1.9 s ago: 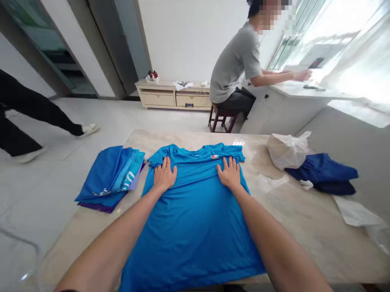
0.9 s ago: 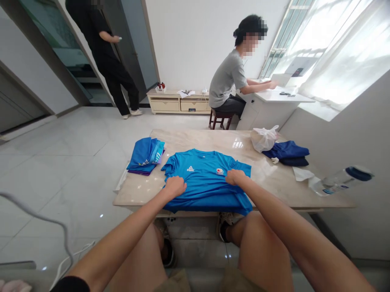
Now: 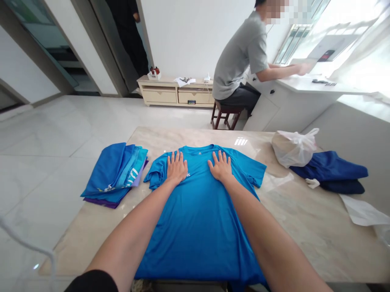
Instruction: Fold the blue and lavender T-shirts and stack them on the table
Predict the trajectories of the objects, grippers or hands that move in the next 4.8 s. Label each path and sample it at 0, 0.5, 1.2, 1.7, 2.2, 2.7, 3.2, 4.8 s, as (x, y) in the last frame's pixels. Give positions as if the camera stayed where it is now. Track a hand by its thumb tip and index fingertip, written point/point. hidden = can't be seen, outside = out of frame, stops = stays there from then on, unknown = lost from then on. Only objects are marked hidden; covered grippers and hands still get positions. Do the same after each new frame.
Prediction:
bright blue T-shirt with white logos: (201, 207) (204, 208) (200, 205) (201, 206) (203, 211) (206, 214) (207, 208) hidden
left hand: (185, 160)/(181, 152) (182, 193)/(184, 182) (181, 209)/(180, 196) (185, 213)/(183, 197) (183, 209)/(182, 202) (159, 199)/(150, 192) (160, 193)/(155, 191) unknown

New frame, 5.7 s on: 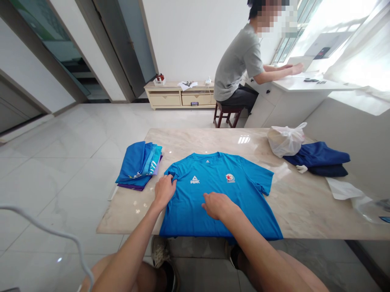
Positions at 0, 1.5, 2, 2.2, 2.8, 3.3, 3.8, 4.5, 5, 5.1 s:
left hand: (175, 179)/(173, 181) (169, 178)/(163, 172) (164, 180)/(164, 172) (174, 185)/(179, 174) (189, 196)/(189, 182) (190, 191)/(193, 189) (199, 196)/(198, 183) (198, 199)/(197, 184) stops
right hand: (204, 205)/(205, 200) (202, 206)/(204, 200) (202, 206)/(205, 201) (203, 206)/(205, 201) (203, 206)/(205, 200) (206, 205)/(208, 200) (211, 203)/(213, 198) stops

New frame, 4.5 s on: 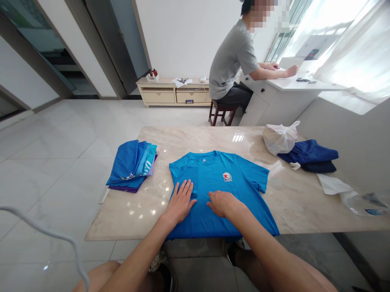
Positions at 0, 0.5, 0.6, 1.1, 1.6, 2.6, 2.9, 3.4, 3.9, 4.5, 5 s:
left hand: (195, 199)/(194, 184) (196, 201)/(195, 185) (196, 201)/(195, 185) (196, 201)/(196, 185) (196, 201)/(196, 185) (196, 201)/(196, 184) (196, 201)/(197, 185) (196, 201)/(197, 185) (202, 195)/(198, 180) (205, 189)/(199, 177) (196, 186)/(190, 174)
right hand: (208, 203)/(210, 197) (208, 204)/(210, 197) (208, 204)/(209, 198) (208, 204)/(209, 198) (208, 204)/(209, 198) (257, 177)/(264, 174) (254, 175)/(264, 169) (231, 177)/(226, 169) (227, 182)/(230, 180) (227, 180)/(229, 181) (229, 180)/(227, 171)

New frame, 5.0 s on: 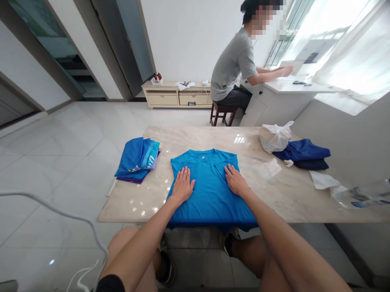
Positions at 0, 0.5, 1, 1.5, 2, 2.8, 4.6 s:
bright blue T-shirt with white logos: (208, 187) (208, 199) (207, 195) (206, 195) (204, 169) (207, 194) (194, 193)
left hand: (194, 179)/(190, 169) (181, 182)/(182, 177) (179, 178)/(175, 170) (177, 171)/(178, 169) (172, 123)/(171, 121) (165, 219)/(168, 217) unknown
right hand: (226, 174)/(224, 167) (231, 180)/(229, 178) (231, 177)/(226, 165) (228, 169)/(226, 166) (229, 121)/(228, 120) (253, 209)/(249, 207) (220, 169)/(221, 169)

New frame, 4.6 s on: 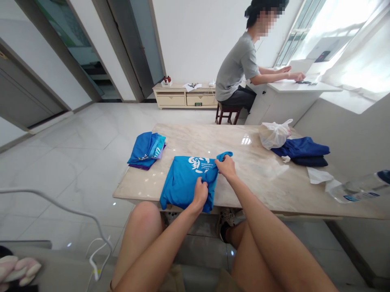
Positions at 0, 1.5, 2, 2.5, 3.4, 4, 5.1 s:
bright blue T-shirt with white logos: (192, 180) (186, 184) (185, 178) (186, 158) (189, 160) (190, 171) (191, 183)
right hand: (217, 160)/(218, 161) (198, 176)/(204, 182) (198, 165)/(201, 168) (200, 146)/(208, 146) (203, 150)/(202, 150) (203, 149)/(208, 154) (205, 201)/(197, 184)

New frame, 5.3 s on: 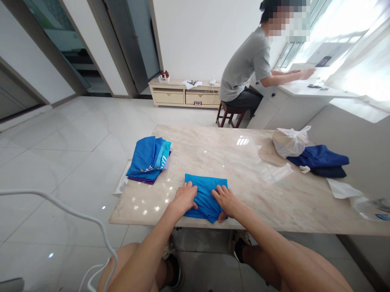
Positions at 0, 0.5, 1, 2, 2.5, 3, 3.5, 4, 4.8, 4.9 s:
bright blue T-shirt with white logos: (205, 196) (200, 193) (197, 191) (195, 182) (198, 177) (234, 170) (295, 182) (309, 189) stops
left hand: (195, 205)/(195, 196) (192, 184)/(193, 184) (173, 172)/(175, 173) (169, 164)/(172, 166) (175, 165)/(178, 167) (185, 169)/(185, 171) (206, 173)/(202, 174) (203, 178)/(203, 180) (157, 168)/(151, 161) (156, 166)/(152, 161)
right hand: (219, 220)/(211, 194) (203, 202)/(201, 197) (192, 195)/(195, 179) (189, 177)/(193, 166) (185, 176)/(193, 163) (220, 167)/(227, 157) (283, 185)/(284, 172) (277, 167)/(275, 166) (211, 193)/(210, 190) (212, 193)/(210, 189)

